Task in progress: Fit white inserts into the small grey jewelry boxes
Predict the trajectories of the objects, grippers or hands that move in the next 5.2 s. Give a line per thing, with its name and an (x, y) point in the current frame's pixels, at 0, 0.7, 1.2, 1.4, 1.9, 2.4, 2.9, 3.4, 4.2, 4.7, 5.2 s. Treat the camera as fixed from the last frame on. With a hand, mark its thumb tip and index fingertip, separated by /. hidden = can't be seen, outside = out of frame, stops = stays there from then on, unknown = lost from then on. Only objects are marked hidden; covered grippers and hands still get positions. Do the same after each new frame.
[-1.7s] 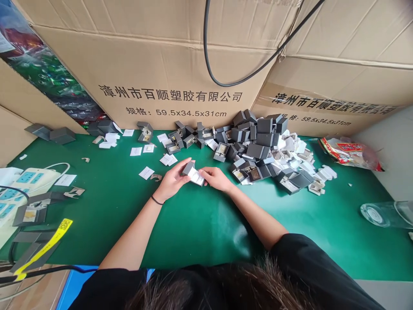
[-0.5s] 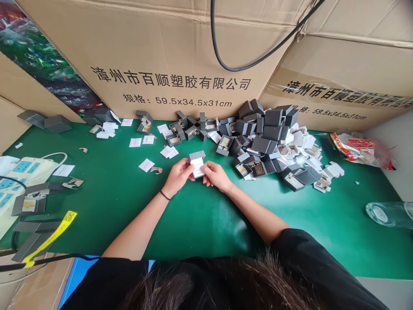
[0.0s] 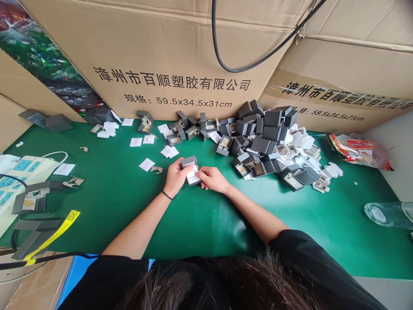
small grey jewelry box: (191, 171) (190, 171) (189, 170) (188, 170) (197, 163) (193, 164) (199, 165) (196, 166) (206, 167) (207, 166) (204, 163)
left hand: (194, 165)/(191, 165) (194, 165)/(194, 164) (191, 164)/(189, 157) (189, 162)/(187, 160) (193, 163)/(189, 154) (194, 163)/(195, 166) (196, 166)/(199, 165) (197, 167)/(198, 167) (200, 170)/(202, 168) (195, 174)/(206, 165) (196, 172)/(207, 161)
right hand: (197, 174)/(201, 180) (196, 174)/(202, 180) (196, 172)/(200, 178) (196, 173)/(200, 179) (200, 165)/(202, 172) (198, 165)/(200, 172) (201, 165)/(203, 173) (199, 165)/(202, 173) (206, 161)/(207, 157) (204, 169)/(204, 168) (203, 165)/(206, 161)

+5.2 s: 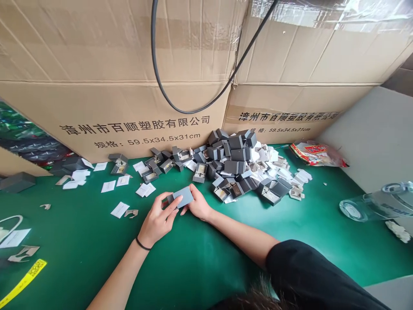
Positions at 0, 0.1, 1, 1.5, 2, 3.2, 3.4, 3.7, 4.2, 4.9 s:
small grey jewelry box: (181, 198) (181, 193) (276, 154) hidden hidden hidden hidden hidden hidden hidden
small grey jewelry box: hidden hidden hidden hidden (135, 197) (135, 197) (135, 197) (130, 200) (147, 206) (154, 213)
white paper liner: hidden hidden hidden hidden hidden hidden (185, 163) (171, 185) (175, 193) (175, 192)
left hand: (174, 210)/(181, 197) (173, 207)/(177, 192) (269, 154)/(279, 148) (230, 194)/(243, 188) (183, 196)/(189, 193) (174, 195)/(179, 193) unknown
right hand: (180, 200)/(184, 194) (179, 204)/(178, 189) (280, 161)/(281, 154) (276, 151)/(273, 140) (196, 158)/(193, 156) (185, 167)/(177, 164) (190, 162)/(183, 152) (174, 188)/(177, 183) (178, 195)/(183, 194) (186, 198)/(180, 204)

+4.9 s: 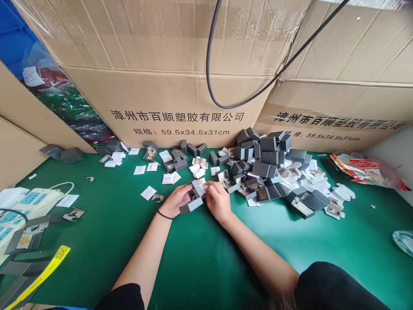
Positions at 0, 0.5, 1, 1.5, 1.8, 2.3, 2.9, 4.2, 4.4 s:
small grey jewelry box: (193, 198) (203, 213) (344, 237) (362, 225) (359, 219) (325, 224) (182, 275) (256, 184) (257, 179)
white paper liner: (200, 183) (203, 185) (331, 227) (340, 217) (344, 213) (309, 207) (205, 221) (246, 172) (247, 172)
pile of grey boxes and white inserts: (274, 170) (274, 170) (274, 170) (272, 166) (265, 166) (232, 168) (159, 173) (141, 177) (141, 177)
left hand: (193, 184)/(201, 183) (196, 186)/(205, 185) (318, 216)/(327, 223) (339, 215)/(343, 217) (338, 210)/(341, 213) (306, 209)/(306, 202) (196, 223)/(206, 215) (246, 176)/(250, 171) (246, 176)/(249, 172)
right hand: (210, 191)/(204, 196) (282, 194)/(274, 191) (349, 181)/(338, 178) (314, 158)/(314, 151) (308, 149)/(300, 146) (273, 147)/(267, 142) (211, 157)/(211, 152) (251, 173)/(250, 167) (253, 173)/(253, 169)

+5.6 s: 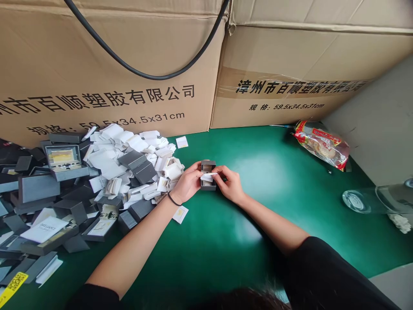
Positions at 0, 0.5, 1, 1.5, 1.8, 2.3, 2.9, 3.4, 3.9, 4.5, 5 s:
small grey jewelry box: (208, 176) (209, 176) (209, 175) (206, 175) (207, 175) (207, 176) (203, 173) (203, 172) (202, 174) (161, 151) (209, 184)
white paper liner: (208, 177) (209, 178) (207, 177) (206, 176) (206, 176) (206, 178) (204, 176) (203, 175) (203, 175) (165, 156) (210, 185)
white square lid insert: (180, 214) (180, 214) (180, 214) (180, 214) (180, 214) (180, 214) (180, 214) (180, 214) (180, 214) (183, 222) (230, 163)
left hand: (204, 173)/(210, 163) (204, 172)/(210, 163) (207, 170)/(211, 163) (207, 171)/(207, 163) (207, 172)/(208, 164) (208, 174)/(209, 165) (204, 170)/(203, 160) (204, 170)/(202, 159) (204, 171)/(203, 161) (163, 155)/(159, 132) (209, 182)/(209, 169)
right hand: (214, 174)/(214, 176) (214, 174)/(210, 175) (215, 173)/(212, 171) (211, 176)/(207, 173) (211, 177)/(207, 175) (210, 178)/(206, 173) (215, 179)/(206, 176) (208, 180)/(206, 181) (212, 183)/(208, 183) (183, 226)/(181, 211) (232, 163)/(232, 161)

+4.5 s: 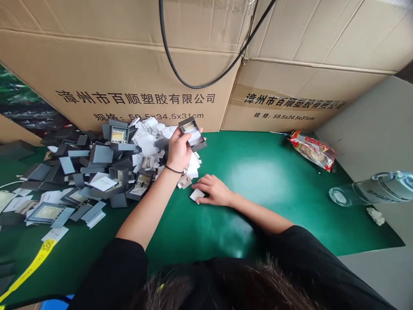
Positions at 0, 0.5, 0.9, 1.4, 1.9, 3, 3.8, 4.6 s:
small grey jewelry box: (192, 134) (220, 168) (214, 161) (216, 161) (219, 162) (223, 162) (222, 162) (203, 148)
white paper liner: (194, 138) (220, 168) (215, 163) (217, 164) (217, 163) hidden hidden hidden
white square lid insert: (197, 195) (236, 154) (227, 155) (227, 158) (229, 158) (221, 162) (220, 160) (202, 146)
left hand: (194, 136)/(192, 121) (220, 166)/(220, 157) (218, 160)/(215, 153) (216, 160)/(212, 149) (214, 156)/(218, 153) (218, 156)/(220, 155) (217, 156)/(220, 154) (203, 140)/(204, 142)
right hand: (198, 196)/(196, 187) (238, 153)/(238, 153) (230, 158)/(230, 154) (229, 161)/(228, 150) (232, 156)/(233, 157) (228, 159)/(227, 161) (227, 162)/(222, 157) (217, 156)/(212, 156)

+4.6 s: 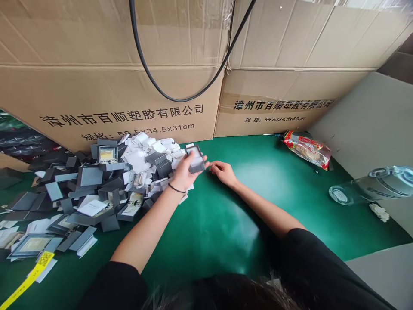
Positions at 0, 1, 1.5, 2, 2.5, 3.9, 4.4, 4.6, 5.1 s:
small grey jewelry box: (195, 159) (207, 175) (204, 170) (203, 170) (200, 170) (206, 172) (212, 168) stops
white square lid insert: (195, 157) (207, 173) (204, 168) (203, 167) (200, 166) hidden hidden hidden hidden
white folded box insert: hidden (226, 158) (219, 164) (217, 165) (215, 169) (224, 161) (224, 160) (225, 160) (217, 165)
left hand: (195, 151)/(196, 153) (208, 166)/(212, 166) (204, 163)/(209, 160) (202, 163)/(207, 160) (199, 163)/(205, 160) (205, 171)/(203, 162) (212, 175)/(210, 157) (212, 173)/(208, 157) (214, 173)/(213, 159)
right hand: (212, 165)/(207, 165) (229, 156)/(230, 156) (224, 162)/(226, 162) (223, 163)/(219, 164) (220, 170)/(216, 168) (222, 168)/(224, 155) (222, 168)/(226, 154) (223, 167)/(227, 155) (218, 174)/(220, 157)

